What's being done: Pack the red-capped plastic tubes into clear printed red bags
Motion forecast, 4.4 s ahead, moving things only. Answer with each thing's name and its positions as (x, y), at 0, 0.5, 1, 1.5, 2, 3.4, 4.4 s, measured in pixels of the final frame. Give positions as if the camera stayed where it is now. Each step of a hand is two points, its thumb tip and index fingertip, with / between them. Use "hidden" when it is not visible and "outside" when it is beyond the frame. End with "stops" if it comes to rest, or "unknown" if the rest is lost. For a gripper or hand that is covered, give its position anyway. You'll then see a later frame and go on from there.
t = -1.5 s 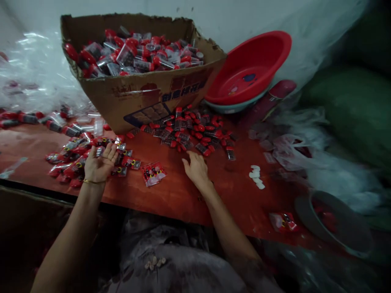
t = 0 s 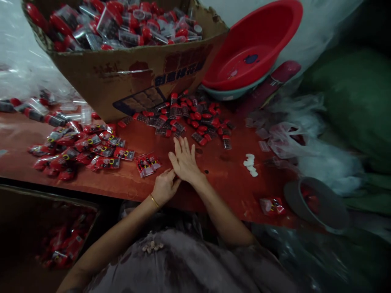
red-capped plastic tube: (178, 166) (178, 171) (182, 170) (182, 171) (182, 171) (175, 192) (160, 182)
clear printed red bag: hidden (152, 165) (152, 165) (155, 160) (157, 167) (163, 174) (154, 175)
left hand: (181, 179)/(183, 177) (178, 174)/(182, 169) (158, 165)/(159, 159) (156, 161)/(158, 156) (163, 170)/(161, 168) (163, 170)/(163, 175) (167, 176)/(167, 173)
right hand: (168, 153)/(172, 139) (180, 178)/(179, 166) (182, 173)/(184, 164) (166, 169)/(163, 163) (165, 168)/(163, 178) (179, 192)/(175, 195) (166, 184)/(161, 182)

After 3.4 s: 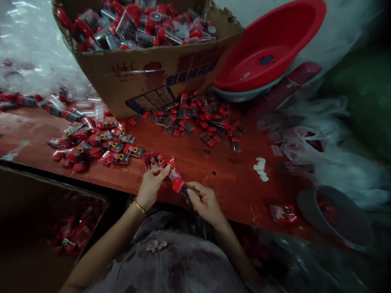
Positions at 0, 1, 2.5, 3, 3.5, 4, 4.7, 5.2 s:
red-capped plastic tube: (183, 189) (168, 178) hidden hidden hidden hidden hidden hidden
clear printed red bag: (171, 170) (163, 171) hidden hidden hidden hidden hidden hidden
right hand: (186, 189)/(182, 192) (174, 180)/(169, 178) (203, 146)/(201, 137) (191, 170)/(187, 161) (182, 173)/(176, 170) (174, 162)/(169, 166) (176, 163)/(170, 162) (194, 177)/(200, 168)

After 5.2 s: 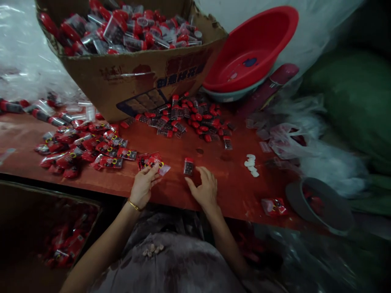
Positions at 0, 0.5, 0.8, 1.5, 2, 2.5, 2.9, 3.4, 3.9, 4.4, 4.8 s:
red-capped plastic tube: (189, 167) (190, 167) (184, 186) (177, 184) (162, 178) (158, 171) (152, 163) hidden hidden hidden hidden
clear printed red bag: (159, 166) (158, 165) (161, 168) (165, 170) (158, 172) (154, 166) (151, 163) hidden hidden hidden hidden
left hand: (161, 165)/(156, 170) (158, 162)/(157, 167) (162, 165)/(160, 169) (173, 177)/(169, 172) (169, 173)/(167, 170) (161, 165)/(163, 163) (159, 163)/(165, 164) (132, 150)/(138, 154) (109, 140)/(115, 140) (155, 171)/(155, 159) (161, 170)/(158, 157)
right hand: (188, 177)/(193, 168) (189, 171)/(190, 168) (187, 186)/(182, 185) (179, 184)/(174, 183) (169, 182)/(165, 183) (165, 179)/(165, 176) (159, 172)/(161, 173) (139, 149)/(144, 140) (137, 127)/(137, 120) (166, 149)/(161, 142) (181, 159)/(176, 154)

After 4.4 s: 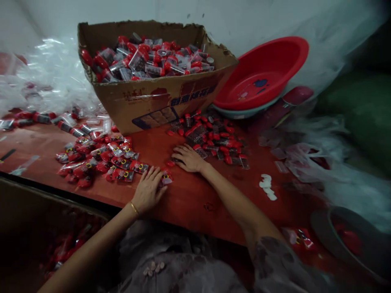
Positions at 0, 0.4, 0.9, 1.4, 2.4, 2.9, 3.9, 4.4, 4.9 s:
red-capped plastic tube: hidden hidden hidden (191, 175) (191, 175) (191, 179) (183, 205) (175, 198) (166, 190)
clear printed red bag: (166, 177) (166, 177) (166, 177) (159, 173) (165, 187) (165, 189) (173, 190) (171, 189) (163, 185)
left hand: (165, 186)/(165, 173) (171, 185)/(168, 171) (167, 189)/(164, 176) (163, 174)/(161, 166) (169, 187)/(167, 187) (169, 183)/(168, 190) (182, 196)/(178, 194) (181, 194)/(183, 193) (170, 188)/(174, 190)
right hand: (177, 163)/(171, 156) (192, 175)/(186, 170) (172, 174)/(168, 170) (167, 175)/(162, 172) (181, 186)/(173, 188) (192, 184)/(190, 181) (188, 204)/(183, 209) (183, 202)/(177, 203) (174, 200)/(171, 197)

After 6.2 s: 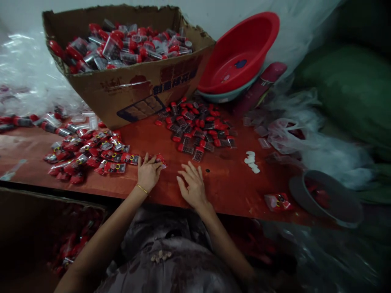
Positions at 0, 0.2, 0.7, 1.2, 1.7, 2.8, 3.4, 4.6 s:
red-capped plastic tube: (213, 171) (213, 171) (213, 171) (213, 171) hidden (189, 193) (187, 190) (173, 182)
clear printed red bag: (160, 161) (160, 161) (163, 162) (164, 167) (165, 171) (174, 178) (173, 178) (163, 171)
left hand: (162, 166)/(164, 162) (161, 163)/(163, 158) (162, 162)/(164, 160) (169, 170)/(169, 169) (166, 169)/(160, 174) (175, 174)/(171, 180) (178, 180)/(176, 177) (172, 174)/(177, 175)
right hand: (180, 178)/(178, 173) (177, 178)/(174, 175) (176, 174)/(173, 170) (172, 169)/(171, 179) (180, 173)/(181, 169) (192, 196)/(187, 193) (190, 191)/(184, 190) (174, 188)/(172, 183)

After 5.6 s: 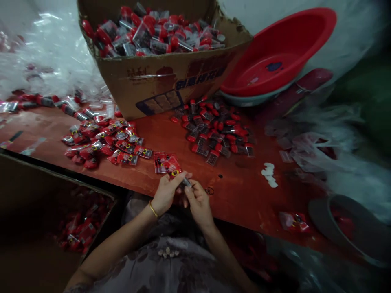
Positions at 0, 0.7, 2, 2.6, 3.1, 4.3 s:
clear printed red bag: hidden (170, 161) (175, 158) (175, 156) (184, 156) (181, 167)
left hand: (184, 172)/(188, 174) (130, 129)/(140, 133) (176, 159)/(177, 153) (173, 156)/(171, 161) (168, 155)/(165, 144) (186, 166)/(180, 169)
right hand: (185, 186)/(183, 184) (203, 157)/(207, 150) (187, 167)/(188, 162) (182, 157)/(177, 165) (189, 157)/(186, 166) (199, 178)/(208, 177)

